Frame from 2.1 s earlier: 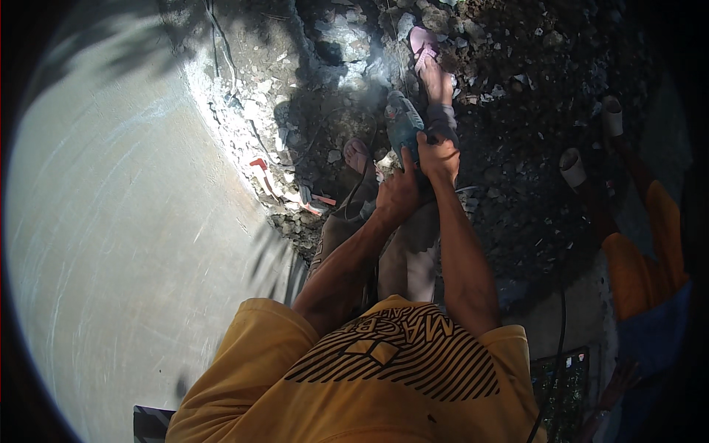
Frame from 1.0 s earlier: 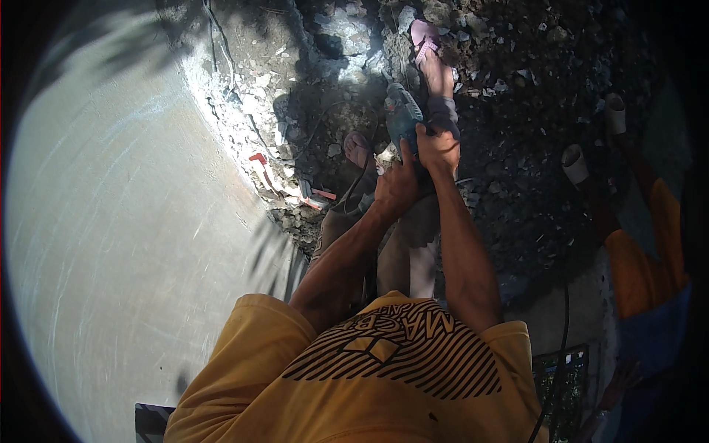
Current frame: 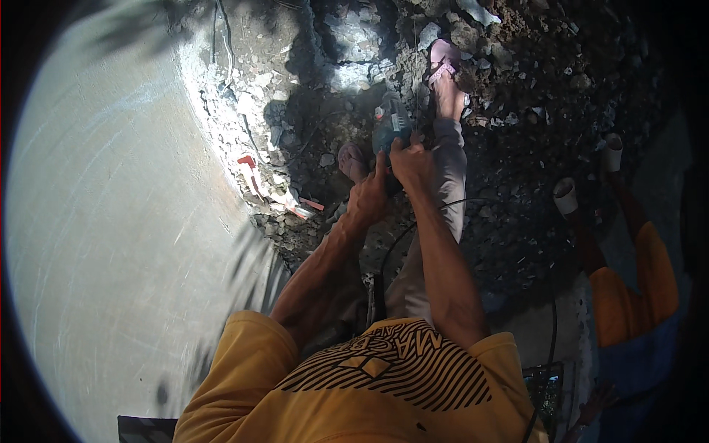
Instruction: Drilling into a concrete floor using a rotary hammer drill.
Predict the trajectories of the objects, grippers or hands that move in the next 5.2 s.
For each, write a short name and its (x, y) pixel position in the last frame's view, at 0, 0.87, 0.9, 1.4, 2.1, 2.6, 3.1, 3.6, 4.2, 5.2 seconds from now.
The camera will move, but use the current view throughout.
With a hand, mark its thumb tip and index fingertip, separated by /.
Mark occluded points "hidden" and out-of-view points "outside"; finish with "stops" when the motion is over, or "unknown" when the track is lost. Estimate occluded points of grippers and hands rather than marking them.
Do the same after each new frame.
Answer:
teal rotary hammer drill: (391, 133) (360, 157) (360, 160) (383, 166) (366, 142) (381, 147) (391, 161) (391, 160) (388, 154) (388, 154)
left hand: (390, 196)/(378, 153) (348, 229)/(344, 177) (350, 232)/(346, 180) (377, 240)/(365, 196) (380, 194)/(353, 159) (398, 206)/(370, 167) (408, 220)/(377, 186) (406, 219)/(379, 185) (410, 216)/(375, 178) (407, 212)/(376, 180)
right hand: (400, 140)/(413, 140) (365, 167)/(378, 150) (366, 172)/(377, 153) (383, 184)/(398, 167) (362, 141)/(376, 129) (391, 148)/(408, 139) (395, 172)/(408, 161) (400, 174)/(410, 162) (391, 165)/(402, 152) (392, 168)/(401, 156)

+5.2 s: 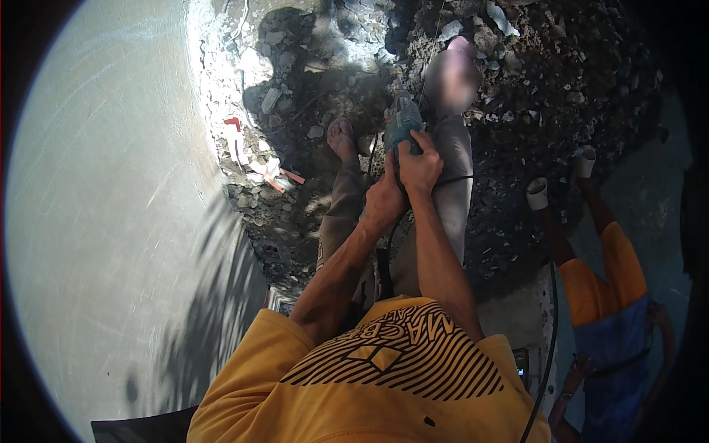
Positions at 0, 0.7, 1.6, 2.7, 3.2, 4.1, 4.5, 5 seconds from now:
teal rotary hammer drill: (403, 127) (401, 132) (391, 143) (392, 139) (389, 136) stops
left hand: (414, 184)/(386, 151) (410, 191)/(384, 159) (399, 201)/(374, 168) (400, 198)/(374, 165) (404, 197)/(373, 163) (401, 189)/(372, 161) stops
right hand: (407, 141)/(414, 131) (403, 150)/(411, 138) (387, 164)/(400, 148) (383, 161)/(404, 141) (383, 158)/(401, 137) (379, 156)/(397, 134) stops

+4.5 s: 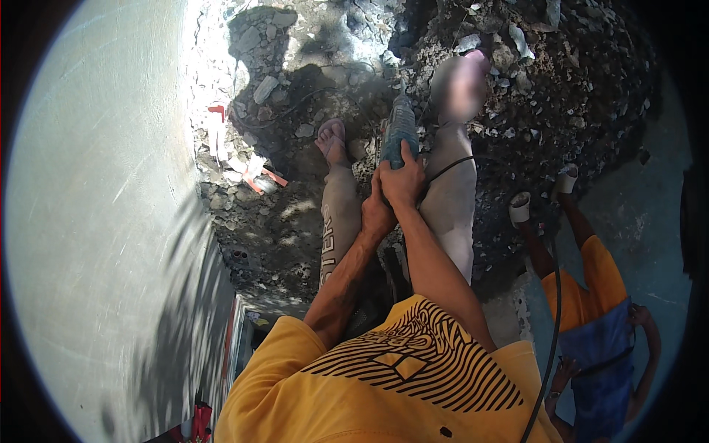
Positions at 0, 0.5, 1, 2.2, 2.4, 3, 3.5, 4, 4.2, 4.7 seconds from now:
teal rotary hammer drill: (399, 136) (398, 135) (397, 136) (400, 137) (400, 135) (397, 110) (399, 131) (432, 80) (444, 53) (395, 142)
left hand: (404, 198)/(376, 166) (403, 196)/(375, 166) (404, 196)/(375, 165) (404, 199)/(376, 168) (405, 196)/(377, 166) (397, 162)/(380, 118) (395, 196)/(375, 152) (437, 110)/(415, 70) (440, 78)/(431, 62) (388, 214)/(372, 170)
right hand: (386, 162)/(407, 140) (384, 161)/(403, 138) (385, 161)/(404, 140) (387, 163)/(404, 142) (386, 160)/(403, 138) (395, 102)/(407, 95) (390, 149)/(389, 134) (425, 55)/(424, 58) (437, 30)/(434, 40) (387, 172)/(415, 152)

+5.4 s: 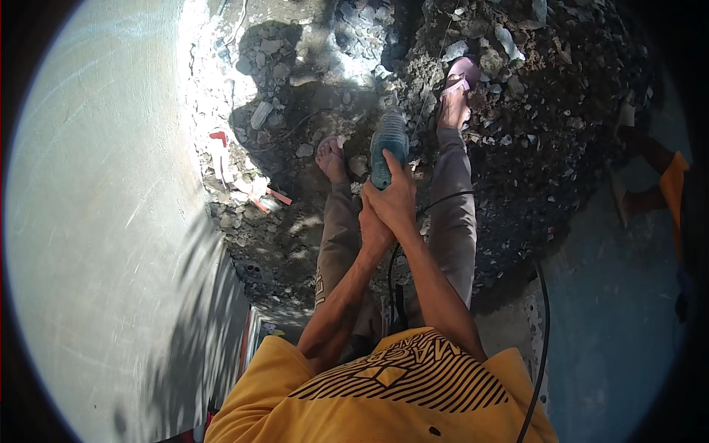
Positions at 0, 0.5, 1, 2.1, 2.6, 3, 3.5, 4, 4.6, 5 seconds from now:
teal rotary hammer drill: (389, 150) (384, 161) (377, 158) (382, 159) (386, 161) (392, 168) (393, 184) (357, 149) (373, 62) (382, 67)
left hand: (405, 206)/(370, 179) (399, 222)/(366, 195) (392, 217)/(362, 190) (401, 215)/(373, 195) (407, 217)/(378, 196) (410, 227)/(380, 196) (400, 249)/(374, 209) (371, 211)/(337, 177) (410, 96)/(359, 74) (397, 109)/(366, 85)
right hand: (372, 183)/(395, 150) (363, 188)/(405, 162) (358, 185)/(399, 160) (364, 191)/(404, 159) (370, 193)/(407, 160) (381, 196)/(418, 164) (390, 209)/(419, 178) (350, 168)/(384, 138) (357, 57)/(364, 51) (360, 73)/(367, 65)

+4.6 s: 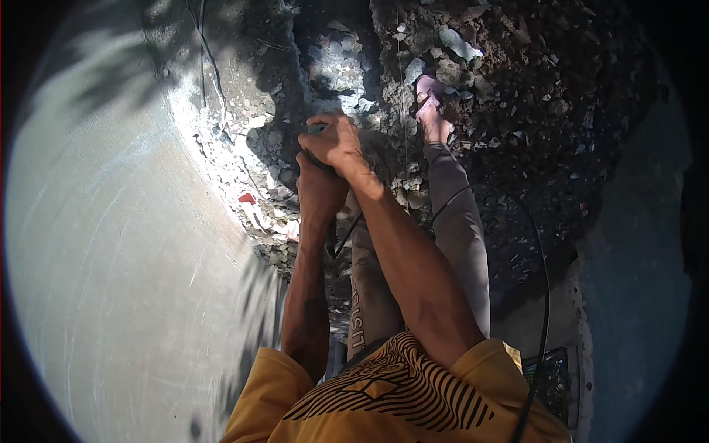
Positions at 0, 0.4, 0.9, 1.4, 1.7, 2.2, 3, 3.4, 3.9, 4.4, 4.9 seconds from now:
teal rotary hammer drill: (320, 138) (344, 121) (332, 172) (337, 155) (363, 135) (368, 120) (356, 157) (328, 204) (317, 202) (311, 202) (310, 201)
left hand: (354, 163)/(313, 154) (365, 159)/(334, 144) (348, 233)/(314, 209) (356, 197)/(330, 162) (393, 171)/(381, 149) (395, 157)/(367, 124) (359, 205)/(345, 166) (345, 258)/(317, 229) (348, 240)/(315, 224) (338, 233)/(315, 223) (323, 235)/(302, 219)
right hand: (306, 139)/(315, 124) (326, 135)/(333, 121) (316, 207)/(322, 178) (344, 155)/(344, 139) (388, 126)/(378, 116) (391, 113)/(381, 107) (361, 169)/(369, 146) (327, 233)/(334, 198) (311, 228)/(322, 201) (311, 232)/(312, 198) (322, 271)/(332, 247)

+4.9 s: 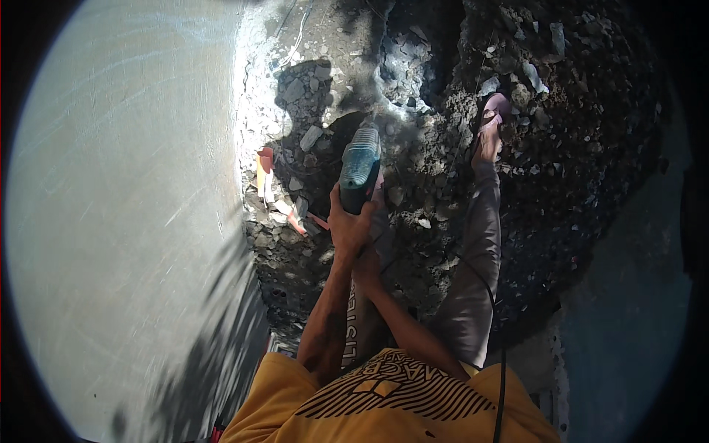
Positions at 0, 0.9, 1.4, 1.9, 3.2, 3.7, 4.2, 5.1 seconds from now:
teal rotary hammer drill: (360, 167) (369, 176) (375, 171) (375, 132) (362, 182) (362, 183) (353, 187) (351, 188)
left hand: (374, 203)/(346, 184) (383, 225)/(349, 191) (384, 220)/(352, 186) (396, 181)/(357, 149) (347, 216)/(327, 206) (350, 215)/(335, 208) (345, 218)/(334, 212) (346, 224)/(339, 221)
right hand: (342, 256)/(359, 232) (365, 165)/(361, 169) (368, 161)/(373, 161) (349, 150)/(364, 132) (347, 218)/(352, 196) (346, 223)/(351, 203) (334, 225)/(337, 204) (323, 227)/(324, 216)

